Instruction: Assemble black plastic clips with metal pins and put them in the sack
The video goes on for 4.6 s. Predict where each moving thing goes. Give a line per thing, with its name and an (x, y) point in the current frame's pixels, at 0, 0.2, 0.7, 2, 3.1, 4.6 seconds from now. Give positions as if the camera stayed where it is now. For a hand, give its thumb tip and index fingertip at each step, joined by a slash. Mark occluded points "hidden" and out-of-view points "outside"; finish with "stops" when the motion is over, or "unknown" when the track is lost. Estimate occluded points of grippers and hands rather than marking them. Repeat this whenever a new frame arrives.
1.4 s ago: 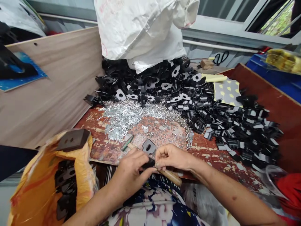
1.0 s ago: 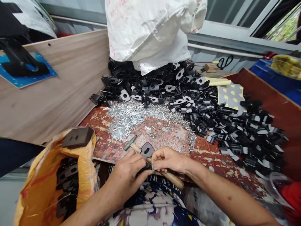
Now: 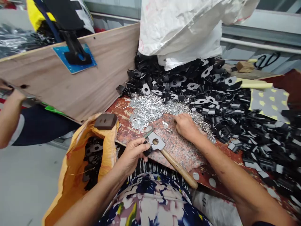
wooden-handled hammer with green head: (170, 159) (170, 159) (170, 159) hidden (170, 149) (169, 158)
black plastic clip with holed plate: (154, 143) (152, 141) (154, 144) (152, 142) (134, 157) hidden
thin silver metal pin: hidden (171, 127) (168, 145) (150, 149) (136, 149) hidden
left hand: (151, 145)/(148, 149) (149, 144)/(147, 147) (147, 141)/(149, 147) (150, 142)/(149, 147) (133, 144)/(133, 154) (151, 162)/(144, 164)
right hand: (177, 122)/(174, 123) (177, 128)/(175, 127) (169, 145)/(169, 143) (150, 153)/(151, 157) (177, 160)/(170, 146) (207, 100)/(201, 99)

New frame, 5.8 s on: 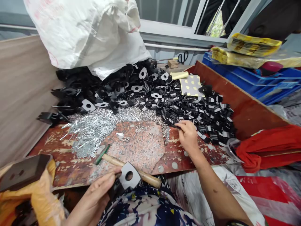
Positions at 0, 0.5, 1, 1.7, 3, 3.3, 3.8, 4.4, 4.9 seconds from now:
wooden-handled hammer with green head: (130, 168) (130, 168) (130, 168) (130, 168) (130, 168) (130, 168) hidden hidden (121, 166)
black plastic clip with holed plate: (128, 176) (134, 153) (128, 154) (123, 152) (107, 158) (109, 158) (96, 161) (103, 157) (66, 210)
small black plastic clip lever: (178, 127) (137, 151) (126, 161) (123, 159) (99, 170) (101, 170) (92, 173) hidden hidden
thin silver metal pin: hidden hidden hidden hidden (118, 151) (118, 153) (96, 170) (96, 164) (89, 173)
left hand: (115, 171)/(119, 170) (133, 162)/(135, 164) (127, 162)/(129, 164) (127, 160)/(124, 169) (97, 157)/(102, 165) (99, 160)/(104, 167) (91, 161)/(98, 162) (93, 168)/(96, 171) (58, 195)/(72, 187)
right hand: (180, 129)/(174, 125) (142, 147)/(135, 148) (134, 162)/(124, 159) (130, 159)/(132, 161) (122, 150)/(124, 150) (120, 153)/(126, 150) (101, 165)/(93, 170) (92, 176)/(99, 181) (125, 169)/(129, 165)

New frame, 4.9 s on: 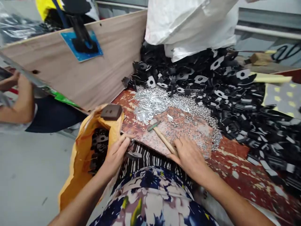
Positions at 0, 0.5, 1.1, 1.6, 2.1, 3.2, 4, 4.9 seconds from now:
wooden-handled hammer with green head: (168, 144) (175, 142) (170, 143) (173, 145) stops
black plastic clip with holed plate: (133, 151) (140, 146) hidden hidden hidden hidden hidden hidden
black plastic clip with holed plate: hidden hidden hidden hidden (181, 124) (193, 122) (185, 124) (162, 119)
small black plastic clip lever: hidden hidden hidden hidden hidden (193, 127) (181, 128) (158, 121)
thin silver metal pin: (151, 136) (142, 139) hidden hidden hidden hidden hidden hidden
right hand: (171, 149)/(175, 148) (180, 153)/(173, 138) (174, 147)/(168, 141) (218, 91)/(222, 90) (196, 121)/(190, 121) (198, 126)/(191, 122) (218, 150)/(218, 137) (211, 123)/(214, 112)

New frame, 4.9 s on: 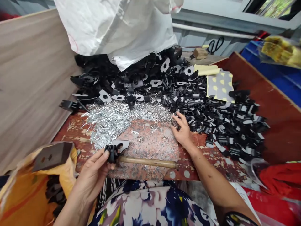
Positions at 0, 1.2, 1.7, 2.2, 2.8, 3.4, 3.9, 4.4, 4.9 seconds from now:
black plastic clip with holed plate: (117, 149) (101, 151) (116, 151) (136, 144) (144, 149) (142, 149) (128, 147) (122, 147) (123, 173)
small black plastic clip lever: (111, 154) (95, 158) (113, 158) (136, 154) (140, 157) (136, 157) (123, 159) (118, 164) (114, 169)
left hand: (112, 153)/(112, 154) (96, 156)/(96, 155) (115, 160)/(113, 157) (142, 158)/(141, 160) (144, 158)/(141, 163) (135, 154)/(133, 161) (125, 148)/(128, 150) (120, 148)/(119, 157) (115, 178)/(112, 163)
right hand: (173, 126)/(172, 116) (169, 113)/(164, 109) (160, 138)/(155, 141) (145, 155)/(140, 155) (164, 150)/(158, 146) (186, 135)/(181, 133) (133, 153)/(122, 149) (120, 160)/(118, 161) (155, 161)/(149, 160)

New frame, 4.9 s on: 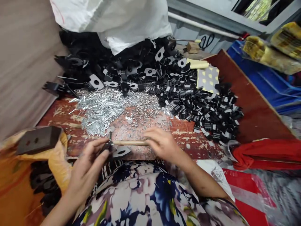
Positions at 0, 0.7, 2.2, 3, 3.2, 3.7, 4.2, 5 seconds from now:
black plastic clip with holed plate: (118, 151) (92, 172) hidden hidden hidden hidden hidden hidden
black plastic clip with holed plate: hidden hidden hidden (125, 143) (125, 142) (112, 135) (136, 131) (122, 134)
small black plastic clip lever: hidden hidden hidden hidden hidden (172, 103) (137, 136) (120, 140)
left hand: (110, 153)/(106, 142) (84, 160)/(91, 160) unknown
right hand: (148, 138)/(142, 138) (139, 143)/(142, 142) (133, 113)/(128, 114) (148, 121)/(146, 121) (167, 101)/(169, 103) (170, 103)/(167, 102) (142, 129)/(137, 129) (144, 123)/(141, 123)

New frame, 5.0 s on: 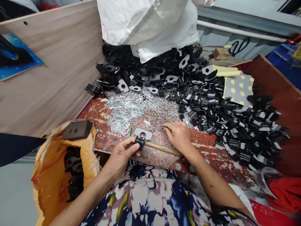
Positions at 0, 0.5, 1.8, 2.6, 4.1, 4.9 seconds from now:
wooden-handled hammer with green head: (157, 147) (157, 147) (157, 147) hidden (141, 153) (150, 148)
black plastic clip with holed plate: (142, 137) (146, 137) (140, 139) (137, 132) (114, 163) hidden
small black plastic clip lever: (140, 143) (146, 146) (132, 145) (132, 142) hidden hidden
left hand: (141, 145)/(141, 146) (150, 147)/(146, 153) (130, 136)/(134, 141) (134, 134)/(134, 139) (112, 151)/(114, 161) (75, 157)/(77, 157)
right hand: (163, 129)/(160, 129) (156, 139)/(152, 139) (162, 127)/(162, 131) (137, 143)/(137, 147) (150, 158)/(138, 147) (158, 113)/(157, 117)

